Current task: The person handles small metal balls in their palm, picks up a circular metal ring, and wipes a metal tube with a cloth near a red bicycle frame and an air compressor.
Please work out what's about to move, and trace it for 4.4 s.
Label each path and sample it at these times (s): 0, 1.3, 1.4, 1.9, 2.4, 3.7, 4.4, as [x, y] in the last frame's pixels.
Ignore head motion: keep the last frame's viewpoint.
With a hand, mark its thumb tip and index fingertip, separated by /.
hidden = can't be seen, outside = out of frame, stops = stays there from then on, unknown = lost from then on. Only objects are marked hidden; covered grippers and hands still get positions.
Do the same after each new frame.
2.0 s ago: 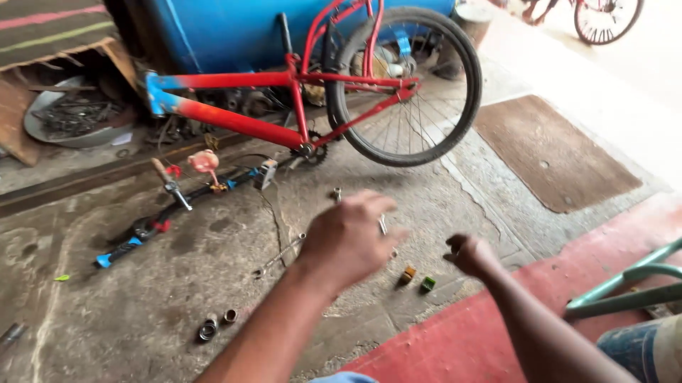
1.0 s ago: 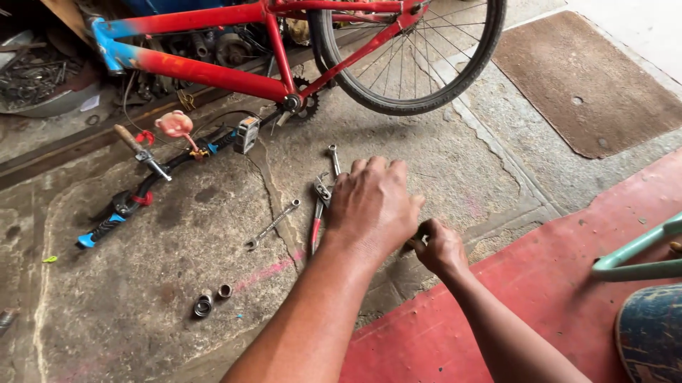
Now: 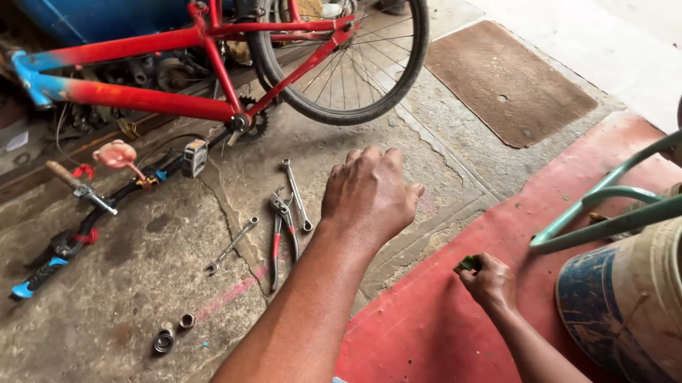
left hand: [419, 189]/[393, 169] [419, 233]/[431, 196] [412, 222]/[435, 192] [409, 226]/[432, 208] [410, 228]/[432, 210] outside unknown
right hand: [459, 269]/[470, 262] [554, 182]/[586, 198] [554, 184]/[583, 203] [565, 181]/[584, 197] [579, 178]/[593, 192] outside outside

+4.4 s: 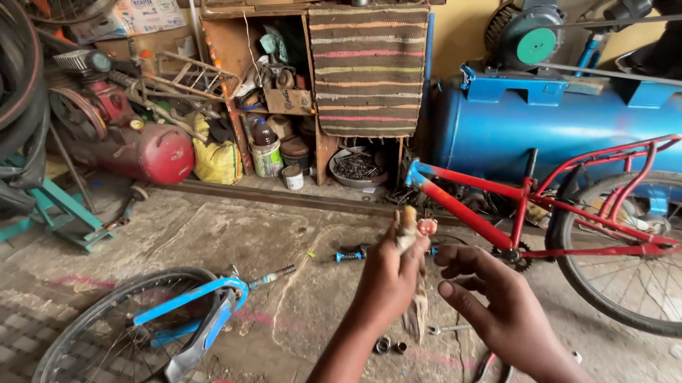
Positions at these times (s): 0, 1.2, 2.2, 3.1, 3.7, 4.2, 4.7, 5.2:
dirty cloth rag: [415, 289] [455, 301] [462, 306] [455, 315] [418, 350] stops
left hand: [425, 240]/[428, 227] [446, 240]/[456, 251] [454, 250]/[468, 251] [454, 250]/[462, 239] [409, 245]/[402, 239] [391, 249]/[382, 243] stops
right hand: [441, 290]/[439, 255] [472, 259]/[488, 217] [469, 258]/[471, 220] [471, 257]/[480, 221] [415, 320]/[415, 294] [388, 335]/[385, 309] [368, 311]/[372, 296] [372, 294]/[369, 293]

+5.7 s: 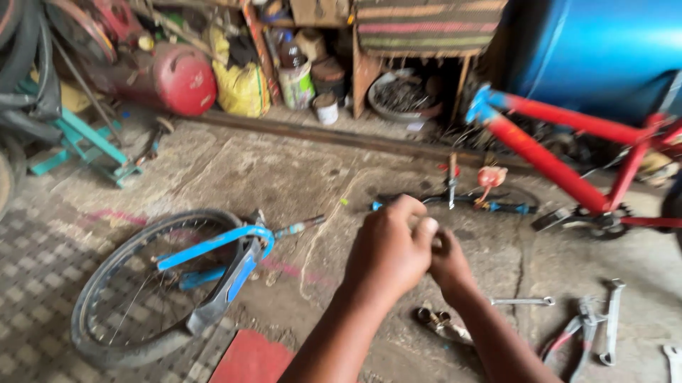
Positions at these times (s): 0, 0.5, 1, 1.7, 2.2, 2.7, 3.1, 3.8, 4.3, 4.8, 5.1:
metal bearing ring: [435, 240] [529, 206] [562, 245] [523, 212] [510, 203] [510, 198] [501, 194] [503, 196] [546, 207] [511, 187] [528, 198]
left hand: [432, 218]/[420, 208] [508, 198]/[524, 213] [536, 216]/[560, 248] [482, 178]/[509, 216] [476, 175]/[514, 207] [474, 177]/[504, 206] [465, 175]/[499, 204] [475, 179]/[503, 206] [518, 195]/[538, 214] [493, 187]/[497, 202] [504, 193]/[507, 204]
right hand: [414, 249]/[423, 227] [572, 196]/[575, 133] [615, 234]/[603, 158] [553, 271]/[554, 187] [549, 282]/[552, 192] [553, 285]/[553, 174] [553, 264]/[555, 180] [541, 276]/[529, 181] [552, 243]/[606, 137] [678, 257]/outside outside

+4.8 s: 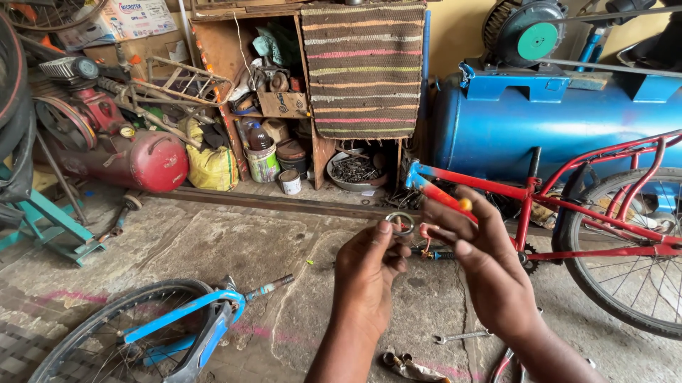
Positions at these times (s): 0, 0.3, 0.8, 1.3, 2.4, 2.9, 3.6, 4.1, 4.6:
metal bearing ring: [399, 223] [407, 229] [403, 230] [401, 228] [401, 224] [417, 235] [405, 227] [420, 234] [408, 230]
left hand: [389, 224]/[395, 234] [394, 227]/[400, 235] [389, 223]/[398, 233] [386, 224]/[397, 229] [393, 227]/[398, 231] [398, 229]/[414, 239] [391, 226]/[399, 230] [406, 234]/[414, 240] [393, 228]/[404, 233]
right hand: [461, 247]/[460, 186] [464, 255]/[469, 182] [456, 263]/[425, 207] [444, 260]/[423, 213] [432, 268]/[419, 230] [427, 263]/[425, 213] [431, 267]/[420, 215] [429, 255]/[444, 201] [425, 261]/[421, 216]

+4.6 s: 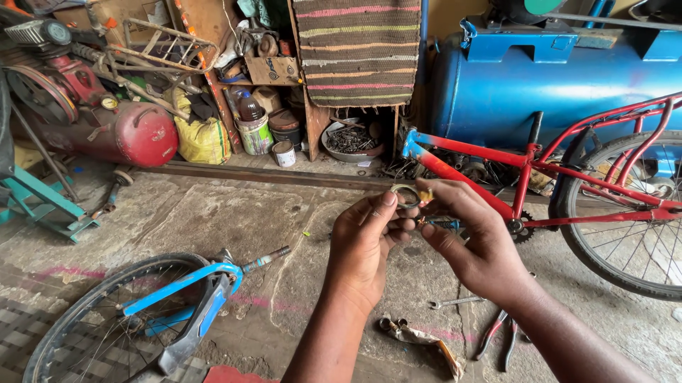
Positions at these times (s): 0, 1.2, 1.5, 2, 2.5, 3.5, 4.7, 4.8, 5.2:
metal bearing ring: [405, 197] [400, 194] [400, 193] [400, 198] [411, 207] [415, 217] [375, 306] [373, 304] hidden
left hand: [390, 194]/[401, 200] [395, 197]/[400, 197] [396, 197]/[401, 197] [385, 193]/[398, 201] [389, 196]/[405, 208] [427, 223]/[414, 215] [375, 321]/[370, 306] [379, 321]/[370, 305] [379, 322]/[385, 311]
right hand: [423, 229]/[420, 181] [433, 230]/[418, 200] [427, 234]/[412, 203] [438, 230]/[423, 200] [423, 236]/[434, 179] [416, 229]/[441, 176] [417, 319]/[421, 292] [418, 324]/[423, 296] [429, 333]/[431, 300]

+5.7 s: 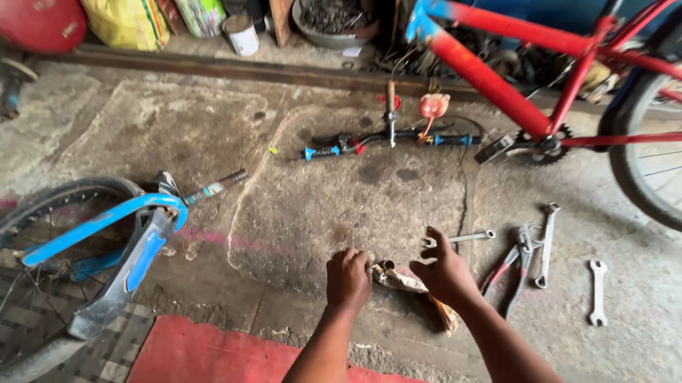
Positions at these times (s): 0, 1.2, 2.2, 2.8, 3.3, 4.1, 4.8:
right hand: [412, 266]/[430, 229] outside unknown

